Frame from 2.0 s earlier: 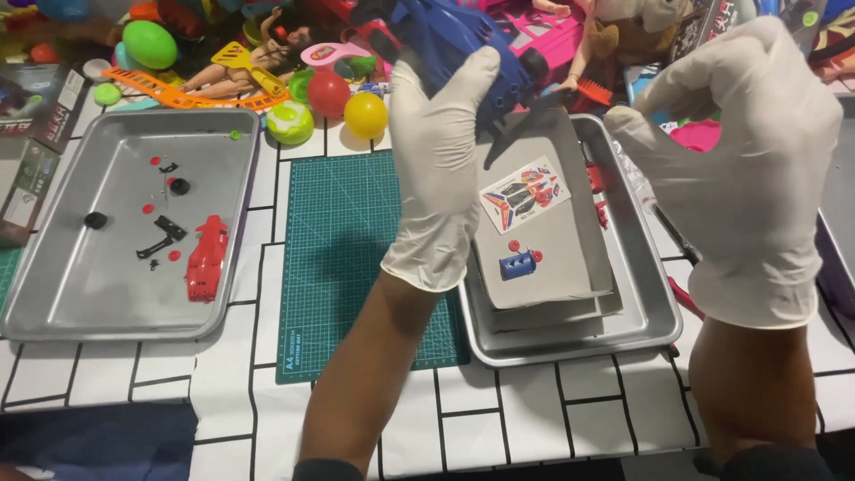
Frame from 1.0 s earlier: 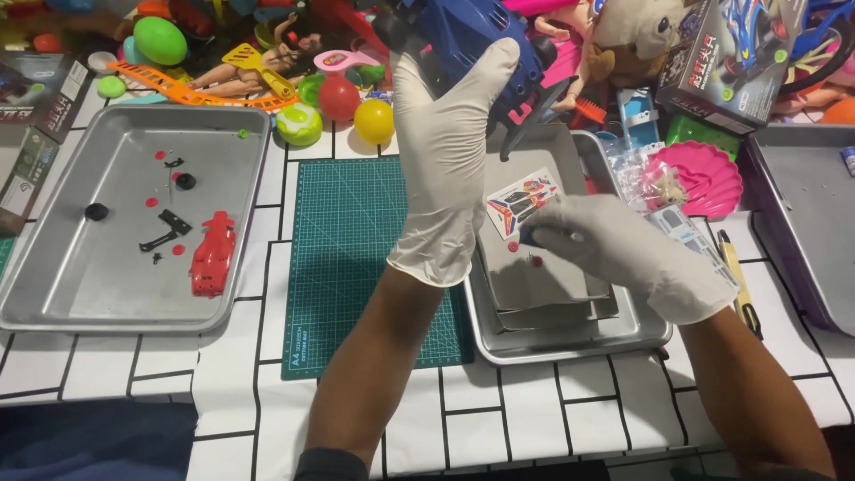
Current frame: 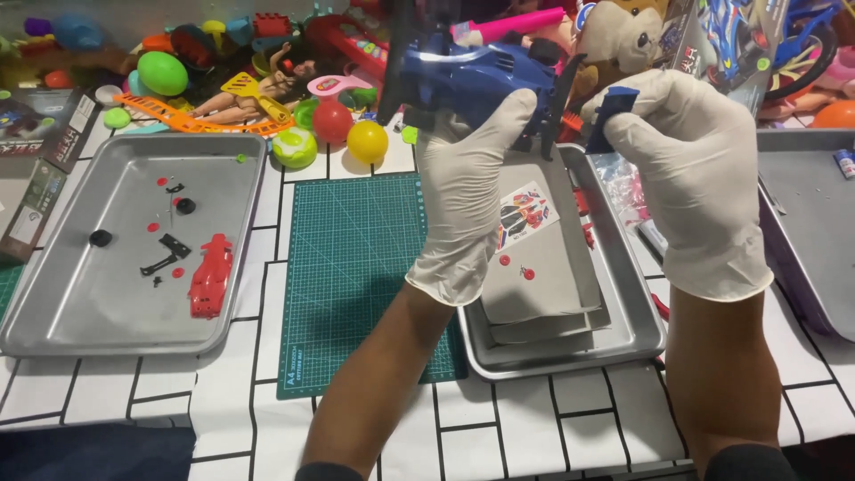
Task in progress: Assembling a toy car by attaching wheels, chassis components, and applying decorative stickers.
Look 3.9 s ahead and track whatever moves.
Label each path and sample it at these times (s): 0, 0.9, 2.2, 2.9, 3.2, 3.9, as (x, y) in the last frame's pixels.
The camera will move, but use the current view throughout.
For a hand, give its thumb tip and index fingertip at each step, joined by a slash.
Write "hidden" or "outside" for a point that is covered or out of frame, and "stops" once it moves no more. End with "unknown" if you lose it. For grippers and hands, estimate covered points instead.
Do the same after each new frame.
blue toy car: (477, 83) (521, 101) (509, 103) (518, 107) (517, 107) (543, 121)
blue rear wing piece: (611, 120) (601, 110) (593, 113) (597, 109) (594, 110) (626, 105)
left hand: (528, 94)/(511, 74) (491, 140)/(570, 121) (571, 119)/(530, 81) (551, 117)/(533, 86) (567, 121)/(534, 81) (604, 139)/(555, 95)
right hand: (608, 118)/(620, 123) (605, 107)/(624, 116) (598, 103)/(589, 119) (597, 103)/(587, 109) (597, 107)/(583, 110) (625, 106)/(630, 113)

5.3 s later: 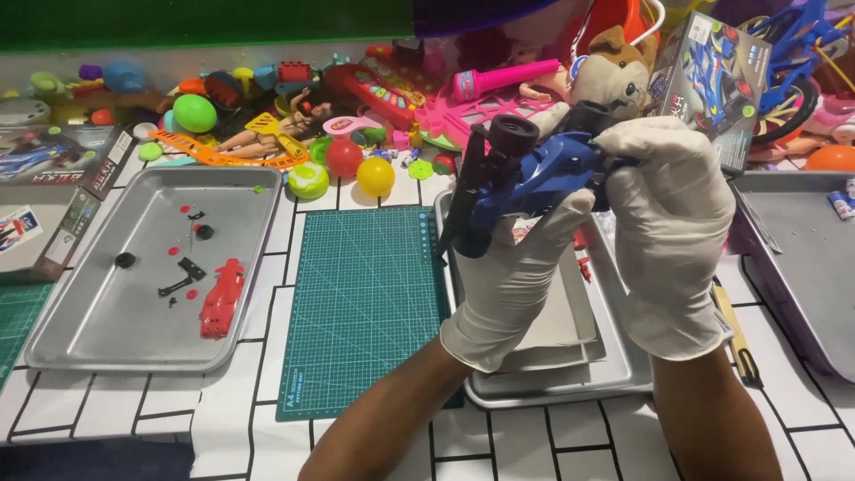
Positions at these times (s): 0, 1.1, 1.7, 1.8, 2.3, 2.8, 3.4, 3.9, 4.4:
blue toy car: (534, 178) (537, 172) (539, 176) (535, 174) (541, 175) (501, 152) (503, 159) (554, 221) (573, 244)
blue rear wing piece: (608, 174) (598, 178) (602, 183) (596, 183) (617, 174) (586, 165) (586, 160) (632, 185) (647, 199)
left hand: (592, 198)/(542, 146) (583, 190)/(548, 163) (589, 196)/(544, 158) (585, 194)/(538, 159) (591, 196)/(549, 135) (551, 168)/(525, 136) (557, 182)/(551, 155) (609, 238)/(575, 122) (636, 267)/(581, 157)
right hand: (619, 165)/(632, 149) (613, 165)/(624, 150) (618, 169)/(628, 156) (613, 163)/(620, 154) (634, 180)/(649, 131) (626, 172)/(621, 189) (585, 160)/(616, 206) (632, 193)/(619, 180) (648, 214)/(627, 186)

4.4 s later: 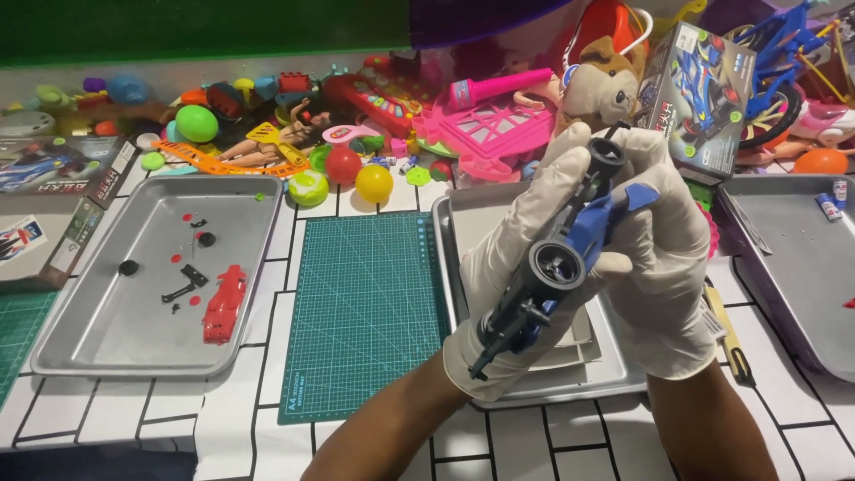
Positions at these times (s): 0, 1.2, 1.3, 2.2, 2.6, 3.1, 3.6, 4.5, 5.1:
blue toy car: (564, 243) (552, 240) (543, 230) (493, 108) (452, 112) (465, 146) (473, 149) (479, 157) (464, 155)
blue rear wing piece: (633, 200) (623, 194) (620, 195) (585, 117) (542, 128) (518, 163) (550, 173) (547, 175) (537, 172)
small black clip: hidden hidden hidden hidden (530, 262) (574, 176) hidden hidden hidden
left hand: (623, 264)/(570, 161) (612, 258)/(564, 152) (601, 251)/(562, 136) (176, 316)/(184, 325) (349, 215)/(356, 197) (456, 132)/(482, 121) (489, 139)/(500, 132) (490, 151)/(491, 145) (476, 148)/(483, 132)
right hand: (634, 215)/(614, 189) (622, 193)/(612, 209) (620, 202)/(609, 206) (510, 343)/(509, 338) (535, 274)/(527, 260) (569, 182)/(607, 176) (578, 168)/(573, 175) (570, 163)/(580, 184) (571, 152)/(569, 177)

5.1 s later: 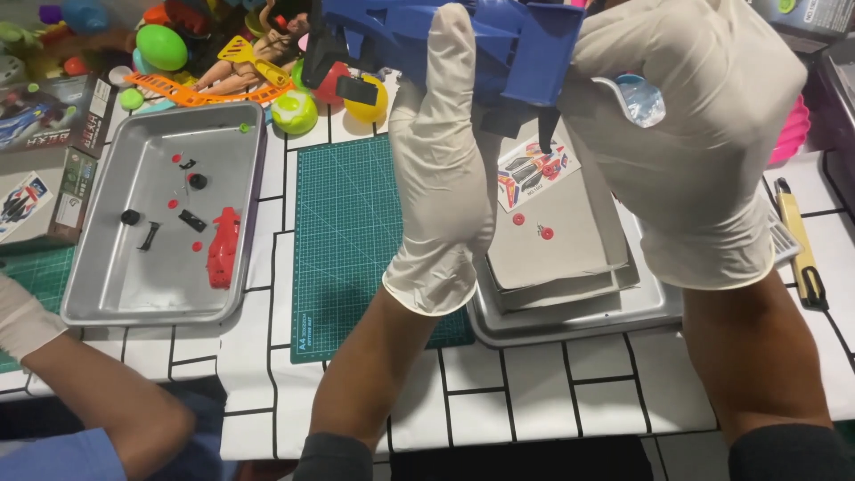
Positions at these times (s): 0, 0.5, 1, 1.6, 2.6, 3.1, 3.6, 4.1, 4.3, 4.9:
blue toy car: (441, 43) (444, 41) (449, 33) (458, 31) (444, 28) (452, 19) (452, 8) (535, 24) (555, 54) (586, 72)
blue rear wing piece: (544, 56) (549, 54) (555, 47) (561, 40) (547, 40) (562, 35) (563, 37) (624, 111) (628, 142) (614, 163)
left hand: (444, 27)/(471, 5) (451, 33)/(473, 23) (466, 87)/(466, 35) (465, 64)/(462, 51) (468, 21)/(485, 15) (473, 53)/(496, 15) (495, 6)/outside (580, 67)/(589, 47) (599, 90)/(610, 78) (620, 129)/(609, 111)
right hand: (587, 15)/(582, 57) (585, 31)/(581, 77) (562, 18)/(581, 38) (589, 8)/(600, 25) (517, 21)/(573, 23) (586, 25)/(593, 40) (567, 45)/(607, 35) (687, 98)/(704, 37) (666, 101)/(688, 29) (645, 73)/outside

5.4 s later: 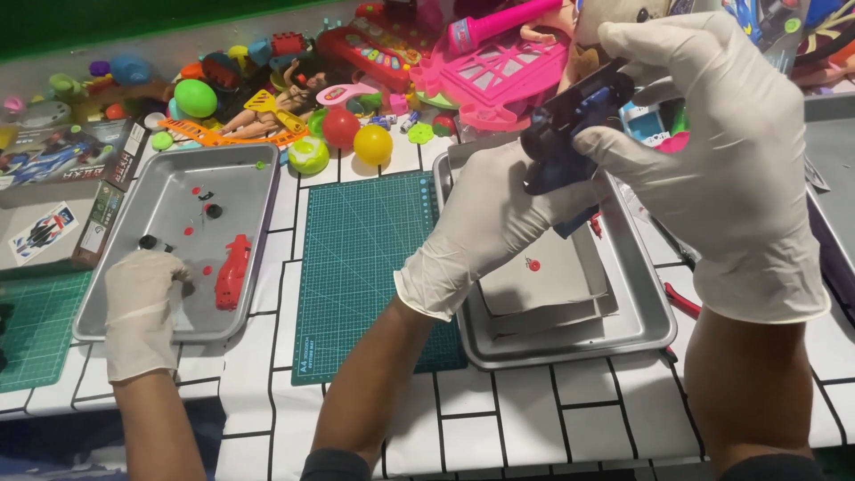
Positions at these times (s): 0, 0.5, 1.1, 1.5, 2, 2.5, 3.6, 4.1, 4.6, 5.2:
blue toy car: (572, 134) (591, 124) (567, 108) (555, 128) (427, 99) (439, 85) (527, 131) (524, 127) (523, 131) (524, 139)
blue rear wing piece: (577, 222) (569, 221) (552, 187) (556, 200) (456, 121) (468, 131) (525, 208) (523, 207) (523, 210) (520, 217)
small red roller: hidden hidden hidden hidden (468, 218) (468, 218) (584, 58) (578, 58) (581, 60) (580, 73)
left hand: (603, 189)/(573, 188) (600, 186)/(579, 130) (557, 163)/(535, 112) (559, 164)/(543, 107) (432, 87)/(417, 61) (454, 95)/(442, 62) (537, 164)/(535, 102) (535, 160)/(533, 100) (534, 163)/(530, 96) (532, 172)/(532, 92)
right hand: (581, 123)/(615, 34) (589, 90)/(645, 27) (612, 50)/(637, 38) unknown

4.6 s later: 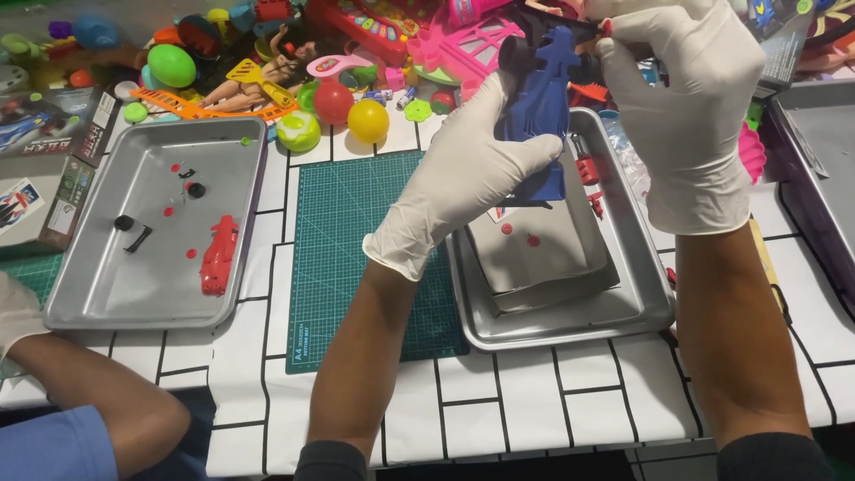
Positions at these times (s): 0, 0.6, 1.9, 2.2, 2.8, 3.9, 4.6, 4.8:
small red roller: (607, 27) (605, 41) (614, 38) (617, 38) (633, 29) (630, 36) (625, 32) (629, 25)
left hand: (554, 139)/(547, 67) (552, 149)/(551, 62) (554, 153)/(555, 61) (554, 156)/(561, 67) (554, 151)/(549, 54) (550, 159)/(559, 71) (557, 150)/(561, 82) (556, 149)/(562, 80)
right hand: (622, 28)/(620, 40) (618, 35)/(618, 42) (614, 40)/(632, 45) (626, 40)/(636, 44) (625, 24)/(641, 27) (636, 33)/(631, 29) (628, 33)/(613, 9) (645, 32)/(633, 7)

